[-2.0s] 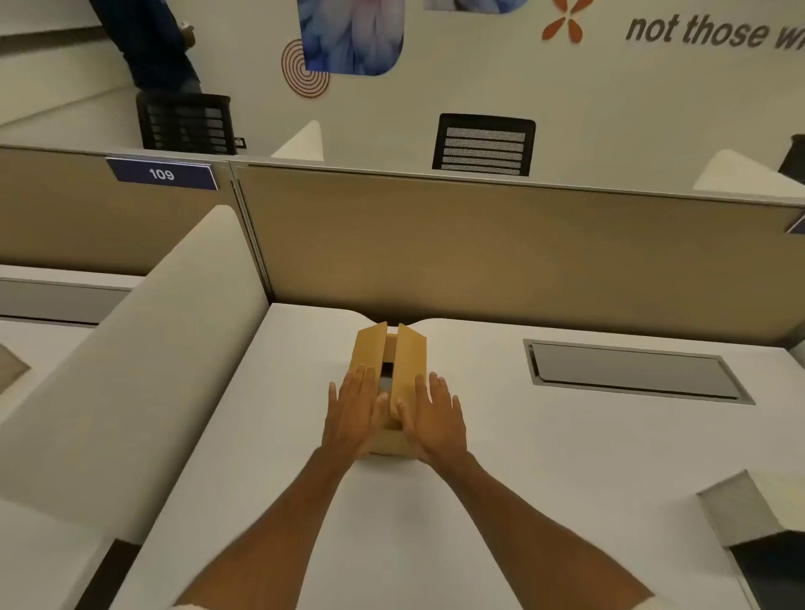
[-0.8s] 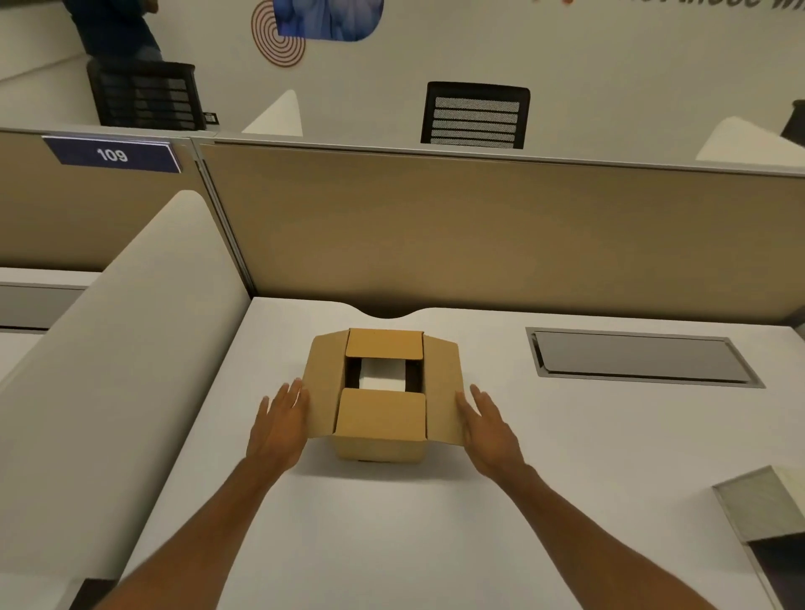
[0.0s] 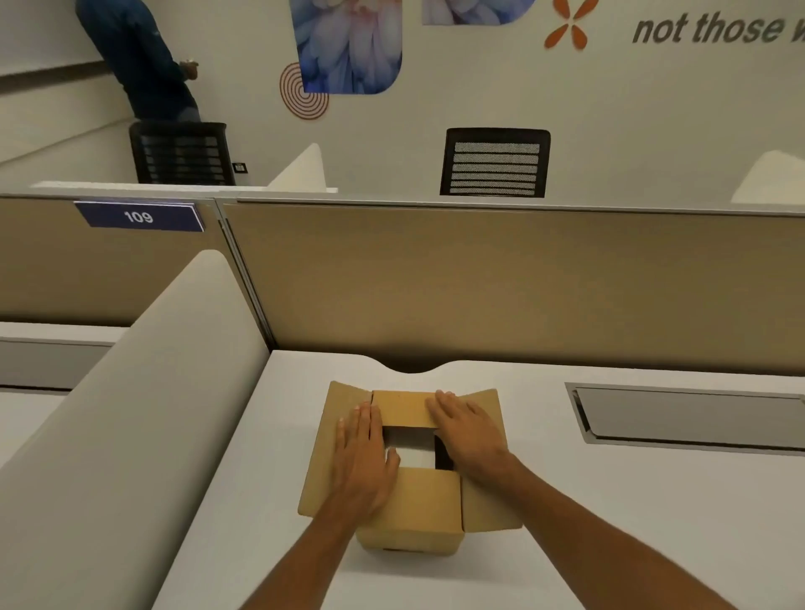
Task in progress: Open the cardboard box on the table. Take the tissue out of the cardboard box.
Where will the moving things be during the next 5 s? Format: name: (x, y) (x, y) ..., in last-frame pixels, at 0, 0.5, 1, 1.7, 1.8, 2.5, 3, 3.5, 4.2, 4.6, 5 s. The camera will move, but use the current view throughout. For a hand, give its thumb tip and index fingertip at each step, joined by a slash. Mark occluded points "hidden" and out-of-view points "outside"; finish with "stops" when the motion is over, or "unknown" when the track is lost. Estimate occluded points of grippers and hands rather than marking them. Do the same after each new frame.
brown cardboard box: (413, 468) (414, 462) (413, 482) (414, 477) (414, 478) (414, 475) (413, 474) (415, 474) (404, 467) (396, 451) (394, 456)
stack of white tissues: (413, 453) (413, 453) (413, 453) (413, 453) (402, 473) (402, 471) (398, 471) (390, 472) (415, 457) (526, 495) (796, 594)
left hand: (396, 440)/(371, 397) (403, 521)/(369, 441) (411, 573)/(357, 481) (415, 569)/(353, 471) (414, 570)/(352, 470) (415, 570)/(353, 470) (414, 568)/(352, 468) (415, 568)/(352, 468) (410, 566)/(352, 472) (426, 492)/(425, 484) (579, 506)/(592, 533)
right hand: (439, 432)/(430, 395) (434, 370)/(455, 355) (436, 378)/(452, 383) (407, 445)/(439, 445) (410, 448)/(437, 457) (405, 455)/(430, 462) (397, 459)/(421, 466) (388, 458)/(401, 466) (421, 421)/(429, 419) (516, 437)/(515, 435) (703, 498)/(675, 488)

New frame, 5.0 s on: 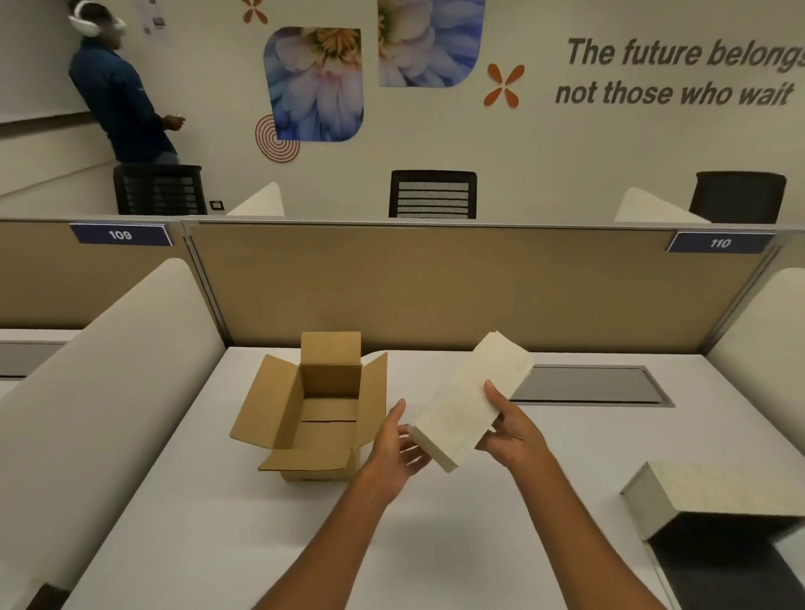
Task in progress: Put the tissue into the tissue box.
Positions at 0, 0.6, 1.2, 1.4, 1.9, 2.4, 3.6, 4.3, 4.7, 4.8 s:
stack of white tissues: (469, 400) (641, 488) (689, 545) (724, 561) (790, 568) (779, 575) (780, 580) stops
left hand: (407, 402)/(423, 426) (575, 496)/(560, 497) (620, 523)/(600, 515) (654, 541)/(625, 528) (728, 555)/(678, 547) (706, 554)/(663, 559) (696, 552)/(656, 556) (683, 553)/(664, 561) (682, 548)/(662, 560) (680, 544)/(659, 556)
right hand: (477, 388)/(476, 394) (667, 459)/(650, 460) (736, 526)/(724, 529) (767, 548)/(762, 550) outside (803, 559)/outside (800, 547)/outside outside outside outside

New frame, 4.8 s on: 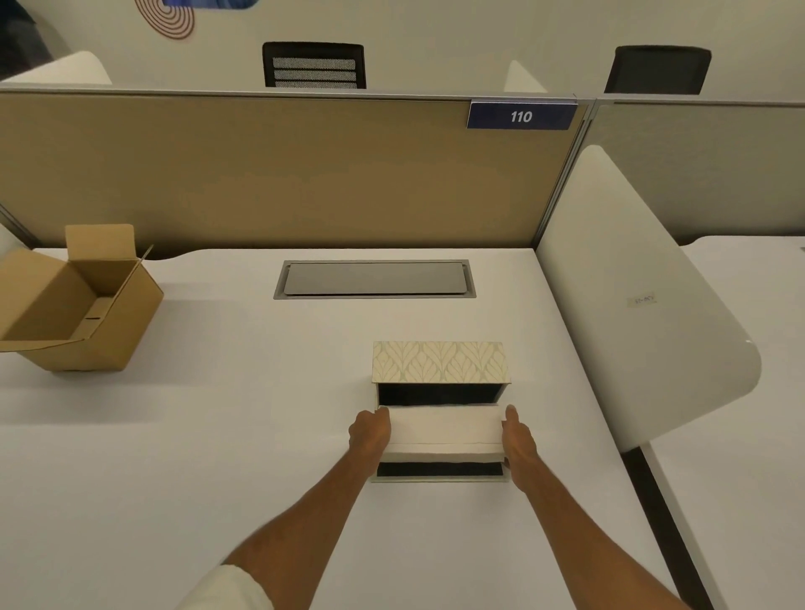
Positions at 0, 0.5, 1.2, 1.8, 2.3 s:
cream patterned tissue box: (440, 381) (440, 381) (441, 378) (443, 404) (442, 423)
left hand: (380, 410)/(372, 421) (378, 412)/(372, 423) (367, 371)/(375, 385) (352, 399)/(373, 411) (343, 425)/(358, 450)
right hand: (512, 408)/(510, 426) (508, 411)/(509, 429) (521, 371)/(509, 381) (525, 393)/(510, 413) (529, 417)/(513, 449)

